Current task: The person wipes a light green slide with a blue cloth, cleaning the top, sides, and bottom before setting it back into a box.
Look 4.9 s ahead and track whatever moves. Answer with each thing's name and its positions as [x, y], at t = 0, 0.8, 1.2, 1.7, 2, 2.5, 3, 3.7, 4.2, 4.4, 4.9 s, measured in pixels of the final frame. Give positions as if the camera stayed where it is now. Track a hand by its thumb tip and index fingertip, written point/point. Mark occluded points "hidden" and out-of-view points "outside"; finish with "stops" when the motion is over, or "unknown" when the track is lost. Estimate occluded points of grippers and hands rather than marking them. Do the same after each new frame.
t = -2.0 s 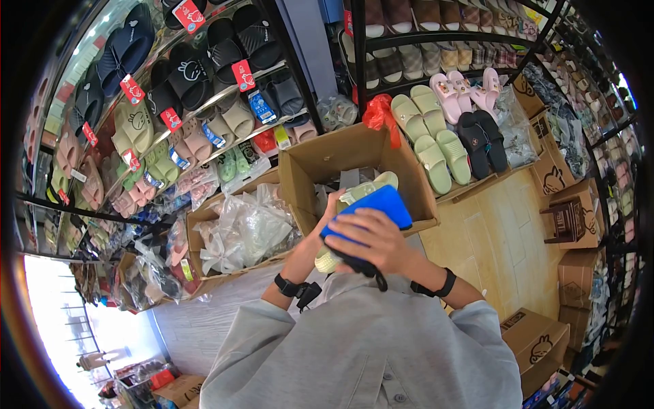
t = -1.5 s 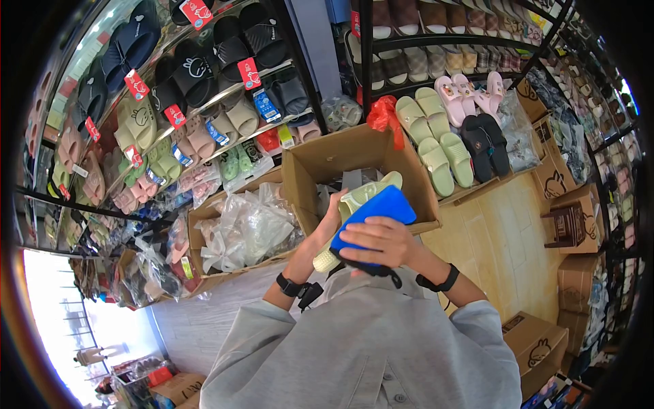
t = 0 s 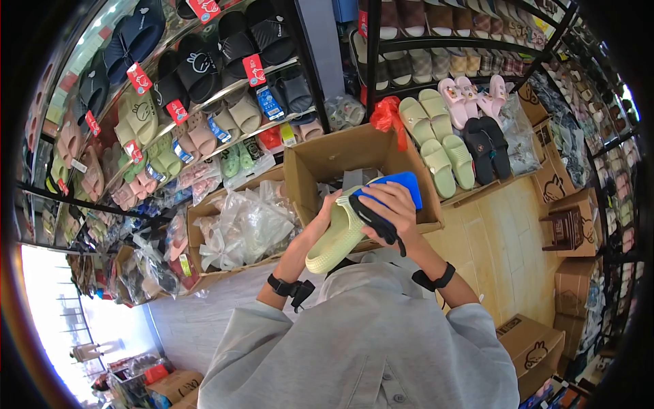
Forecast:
light green slide: [343, 225] [345, 227] [344, 238] [333, 245] [324, 253] [305, 243] [278, 251] [256, 246] [256, 235] [253, 241] [255, 232]
blue cloth with black trim: [388, 202] [386, 210] [381, 214] [356, 227] [355, 208] [303, 245] [295, 214] [274, 219] [251, 252] [259, 229] [240, 273]
left hand: [338, 189]/[359, 203] [342, 186]/[366, 202] [336, 204]/[356, 221] [327, 226]/[345, 230] [315, 228]/[335, 233] [297, 225]/[318, 232] [270, 213]/[294, 227] [246, 210]/[275, 218] [242, 215]/[270, 212] [236, 216]/[264, 207] [231, 199]/[266, 200]
right hand: [360, 227]/[363, 198] [362, 244]/[360, 218] [356, 234]/[355, 209] [339, 264]/[331, 243] [336, 225]/[337, 202] [284, 282]/[274, 262] [275, 232]/[284, 205] [258, 229]/[260, 203] [241, 285]/[228, 265] [247, 254]/[246, 223] [229, 309]/[213, 294]

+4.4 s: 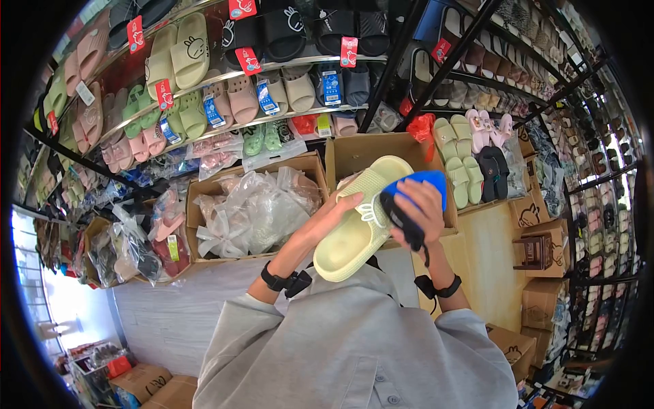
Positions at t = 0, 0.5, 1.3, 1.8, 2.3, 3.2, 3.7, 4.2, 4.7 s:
light green slide: [361, 219] [360, 210] [353, 199] [349, 222] [361, 204] [340, 220] [346, 208] [348, 222] [360, 212]
blue cloth with black trim: [414, 202] [361, 251] [369, 218] [400, 200] [369, 228] [382, 205] [366, 222] [405, 192] [362, 241]
left hand: [358, 188]/[371, 185] [346, 170]/[372, 179] [341, 168]/[368, 180] [346, 176]/[371, 188] [349, 174]/[363, 186] [340, 175]/[362, 190] [342, 178]/[364, 195] [348, 178]/[368, 198] [350, 182]/[371, 194]
right hand: [385, 228]/[394, 195] [331, 296]/[322, 278] [334, 260]/[330, 234] [373, 233]/[373, 205] [333, 270]/[331, 243] [347, 233]/[353, 205] [341, 264]/[335, 242] [379, 207]/[387, 177] [334, 284]/[325, 262]

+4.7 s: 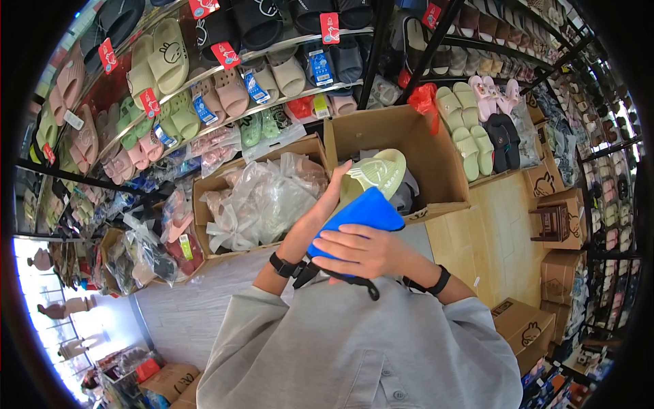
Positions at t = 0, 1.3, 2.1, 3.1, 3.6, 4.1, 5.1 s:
light green slide: [358, 195] [350, 194] [351, 190] [337, 205] [339, 204] [334, 211] [326, 211]
blue cloth with black trim: [357, 229] [371, 208] [346, 228] [362, 200] [376, 201] [373, 190] [366, 185]
left hand: [343, 164]/[369, 174] [341, 164]/[370, 175] [335, 164]/[361, 181] [328, 167]/[356, 183] [336, 160]/[364, 175] [341, 165]/[365, 179] [327, 156]/[353, 173]
right hand: [330, 276]/[318, 255] [345, 253]/[338, 229] [317, 276]/[306, 256] [335, 245]/[322, 214] [379, 227]/[349, 209] [369, 221]/[343, 211] [378, 236]/[380, 225]

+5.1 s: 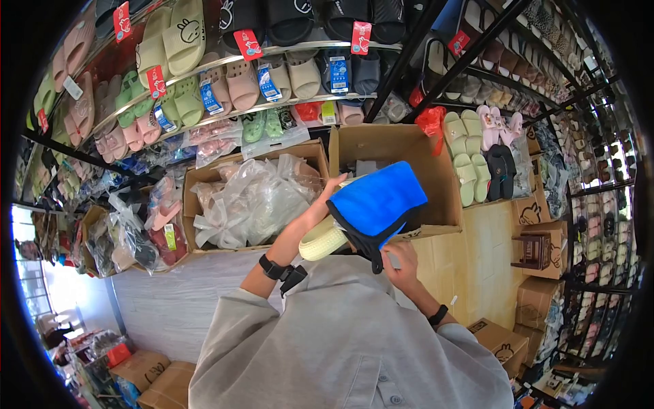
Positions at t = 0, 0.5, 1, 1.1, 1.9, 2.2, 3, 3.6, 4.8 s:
light green slide: [333, 227] [334, 227] [329, 234] [326, 237] [329, 240] [331, 240] [367, 251] [439, 253] [527, 306]
blue cloth with black trim: [376, 207] [377, 209] [372, 213] [370, 214] [372, 220] [373, 222] [410, 245] [502, 251] [544, 331]
left hand: [343, 172]/[363, 191] [340, 176]/[361, 192] [336, 180]/[359, 195] [333, 182]/[356, 195] [336, 188]/[360, 201] [337, 189]/[361, 207] [378, 200]/[391, 219] [459, 216]/[455, 233] [542, 296]/[529, 303]
right hand: [379, 256]/[382, 246] [356, 259]/[370, 255] [361, 261]/[374, 258] [368, 260]/[377, 266] [367, 264]/[377, 264] [367, 269]/[372, 257] [396, 273]/[390, 248] [480, 268]/[498, 245] [534, 330]/[547, 324]

